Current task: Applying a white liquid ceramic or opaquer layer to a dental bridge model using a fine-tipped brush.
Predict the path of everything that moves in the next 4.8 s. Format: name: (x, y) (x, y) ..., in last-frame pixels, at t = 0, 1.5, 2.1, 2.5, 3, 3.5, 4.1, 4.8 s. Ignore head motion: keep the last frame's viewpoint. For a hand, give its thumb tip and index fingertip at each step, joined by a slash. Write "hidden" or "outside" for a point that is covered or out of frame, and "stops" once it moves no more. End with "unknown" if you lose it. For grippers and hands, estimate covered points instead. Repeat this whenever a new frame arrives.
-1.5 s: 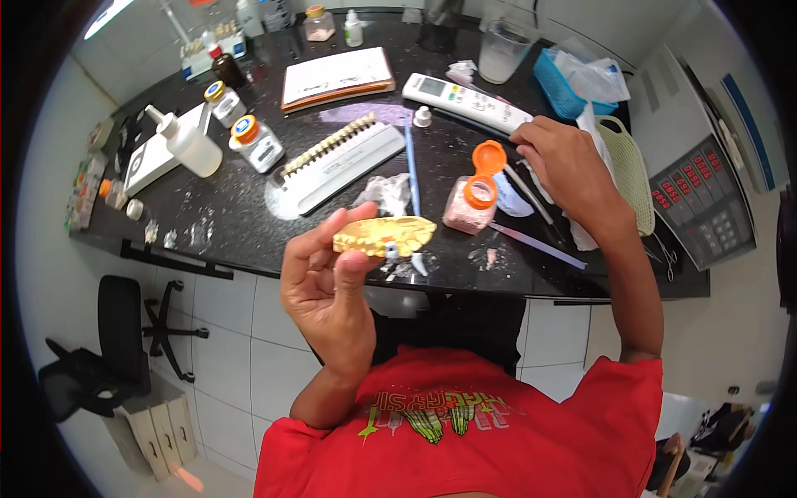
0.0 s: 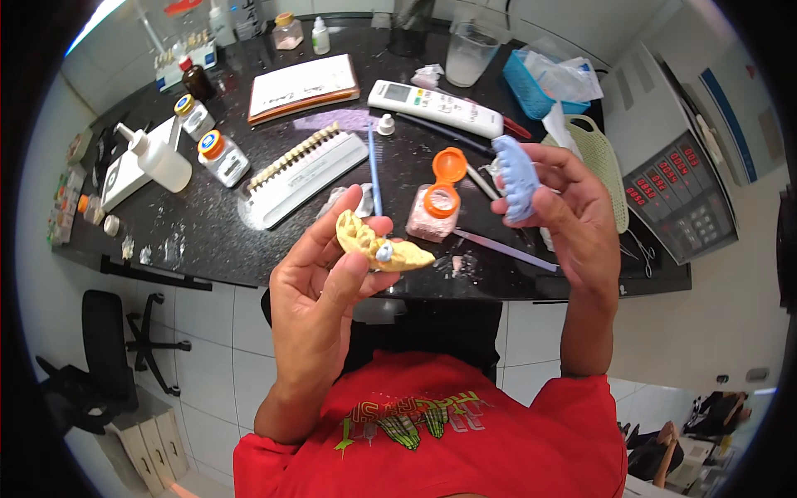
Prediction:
yellow dental model: (377, 248) (416, 273) (420, 272) (420, 272) (411, 268) (420, 263) (431, 264) (423, 263)
blue dental model: (517, 181) hidden (456, 261) (455, 261) (443, 257) (449, 255) (461, 258) (450, 255)
left hand: (362, 246)/(353, 197) (409, 288)/(407, 227) (416, 286)/(414, 222) (413, 288)/(407, 227) (405, 278)/(400, 216) (412, 270)/(403, 213) (427, 270)/(419, 214) (418, 266)/(411, 209)

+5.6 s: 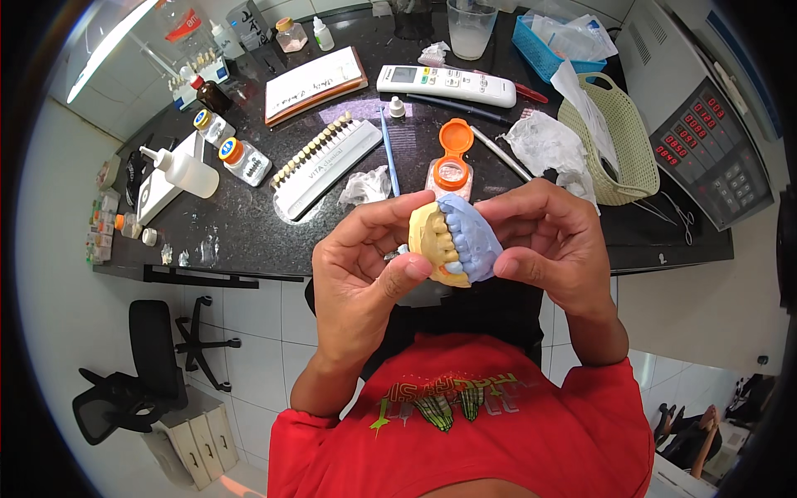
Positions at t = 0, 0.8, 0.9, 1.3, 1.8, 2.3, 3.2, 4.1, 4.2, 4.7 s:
yellow dental model: (433, 245) (429, 245) (428, 246) (433, 245) (433, 242) (429, 243) (430, 242) (418, 241) (418, 244) (418, 259)
blue dental model: (471, 237) (467, 237) (465, 237) (469, 237) (470, 235) (463, 232) (440, 213) (423, 212) (425, 215) (421, 234)
left hand: (430, 263)/(419, 196) (425, 259)/(417, 199) (422, 256)/(418, 197) (424, 254)/(420, 196) (421, 253)/(418, 193) (430, 259)/(413, 198) (421, 256)/(386, 209) (416, 257)/(376, 213) (419, 261)/(372, 215) (426, 277)/(369, 225)
right hand: (504, 267)/(486, 207) (499, 266)/(481, 208) (499, 265)/(481, 207) (503, 265)/(483, 206) (504, 263)/(484, 204) (493, 258)/(477, 202) (450, 269)/(452, 180) (446, 257)/(439, 183) (449, 254)/(440, 189) (450, 257)/(448, 212)

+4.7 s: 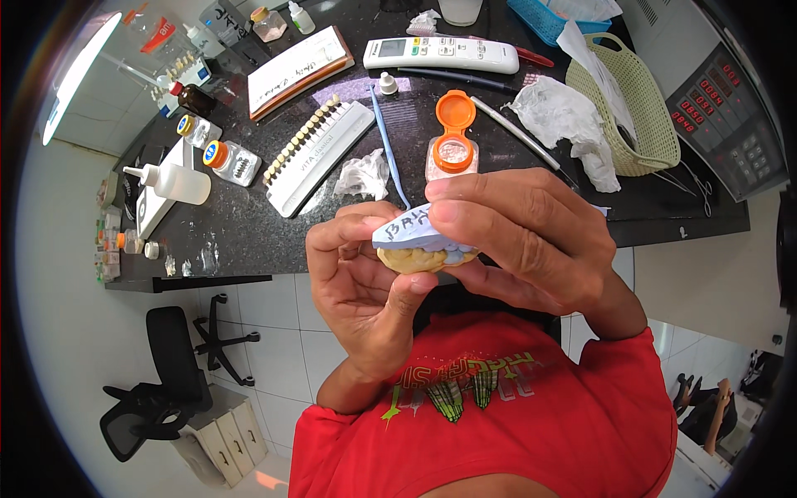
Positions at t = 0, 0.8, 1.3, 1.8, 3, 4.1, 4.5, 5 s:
yellow dental model: (421, 258) (418, 250) (426, 249) (430, 249) (433, 229) (353, 255) (352, 259) (346, 259)
blue dental model: (421, 232) (430, 227) (460, 235) (471, 237) (499, 202) (509, 139) stops
black fine-tipped brush: (458, 77) (458, 77) (458, 77) (458, 77) (458, 77) (458, 77) (451, 80) (466, 55)
left hand: (430, 278)/(362, 224) (432, 272)/(370, 211) (443, 281)/(394, 197) (446, 289)/(404, 195) (420, 235)/(426, 183) (335, 274)/(317, 215) (357, 278)/(320, 261) (350, 281)/(313, 266)
right hand: (457, 252)/(449, 207) (478, 281)/(464, 211) (508, 257)/(491, 209) (513, 264)/(498, 211) (528, 228)/(515, 143) (551, 115)/(539, 98) (511, 68)/(507, 61) (499, 62)/(493, 48)

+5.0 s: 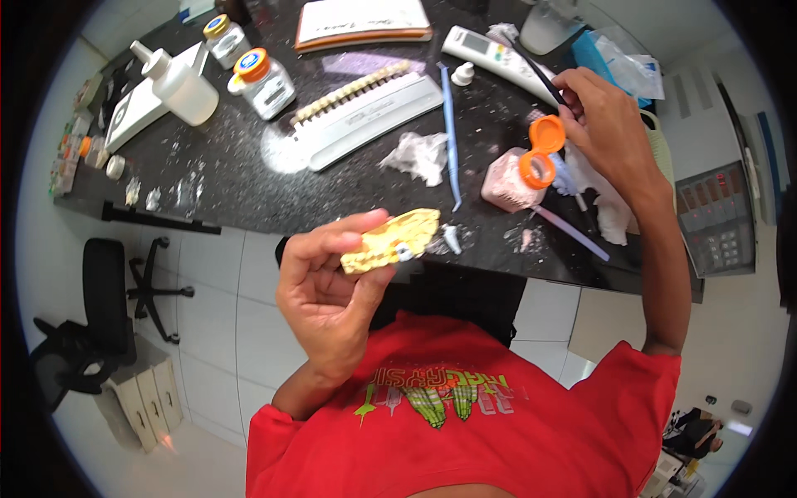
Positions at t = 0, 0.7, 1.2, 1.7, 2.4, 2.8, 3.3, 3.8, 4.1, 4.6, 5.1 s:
yellow dental model: (391, 242) (365, 224) (412, 230) (461, 244) (465, 249) (471, 254) (477, 257) (474, 255) (474, 254) (475, 256) hidden
blue dental model: (563, 176) (563, 176) (561, 172) (553, 231) (518, 248) (518, 251) (520, 254) stops
black fine-tipped brush: (552, 87) (696, 51) (598, 184) (630, 222) (595, 220) (594, 223) (592, 224) stops
left hand: (386, 267)/(349, 239) (358, 248)/(320, 208) (398, 249)/(385, 181) (449, 265)/(446, 189) (458, 274)/(451, 196) (466, 276)/(457, 198) stops
right hand: (571, 105)/(571, 91) (667, 39)/(655, 33) (572, 189)/(572, 160) (575, 278)/(575, 187) (536, 292)/(537, 220) (538, 293)/(537, 222) (537, 294)/(541, 226) (535, 294)/(536, 232) unknown

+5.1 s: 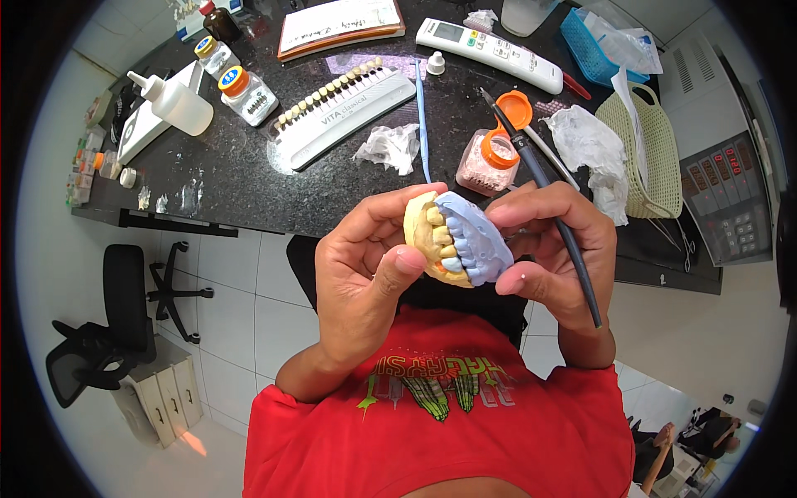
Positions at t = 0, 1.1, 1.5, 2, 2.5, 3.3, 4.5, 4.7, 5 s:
yellow dental model: hidden hidden (434, 238) (433, 238) (436, 238) (451, 226) (466, 232) stops
blue dental model: (474, 238) (483, 234) (479, 238) (479, 238) (485, 236) (495, 234) (512, 234) stops
black fine-tipped brush: (552, 202) (557, 199) (553, 203) (551, 202) (555, 204) (563, 208) (580, 216) stops

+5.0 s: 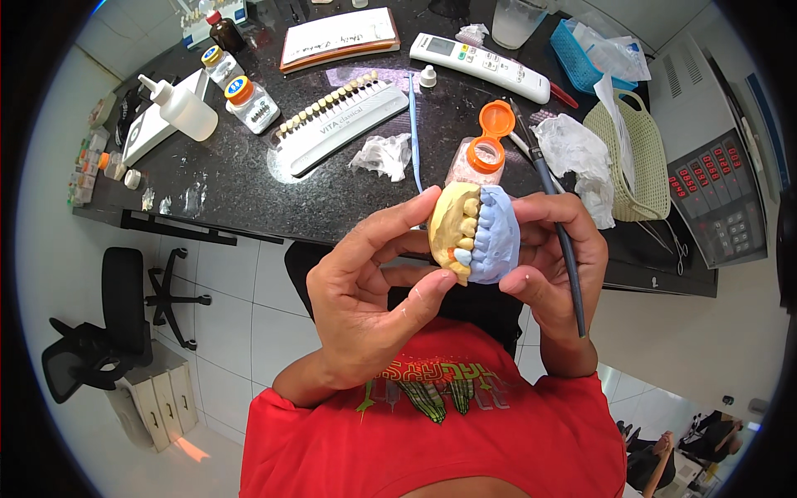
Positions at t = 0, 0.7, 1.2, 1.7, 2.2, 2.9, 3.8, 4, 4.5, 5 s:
yellow dental model: (453, 230) (454, 231) (455, 230) (447, 227) (438, 223) (394, 223) (387, 244) (409, 237) (425, 244) (431, 249)
blue dental model: (496, 234) (497, 233) (495, 233) (494, 232) (567, 196) (532, 183) (532, 183) (541, 182) (515, 223) (473, 240)
black fine-tipped brush: (558, 214) (558, 213) (557, 209) (555, 209) (628, 213) (611, 178) (520, 130) stops
right hand: (498, 282)/(515, 203) (499, 280)/(519, 203) (499, 279)/(517, 202) (501, 279)/(515, 201) (571, 237)/(595, 178) (580, 176)/(587, 152) (546, 198)/(546, 180) (552, 199)/(554, 176) (540, 253)/(534, 189) (503, 260)/(492, 212)

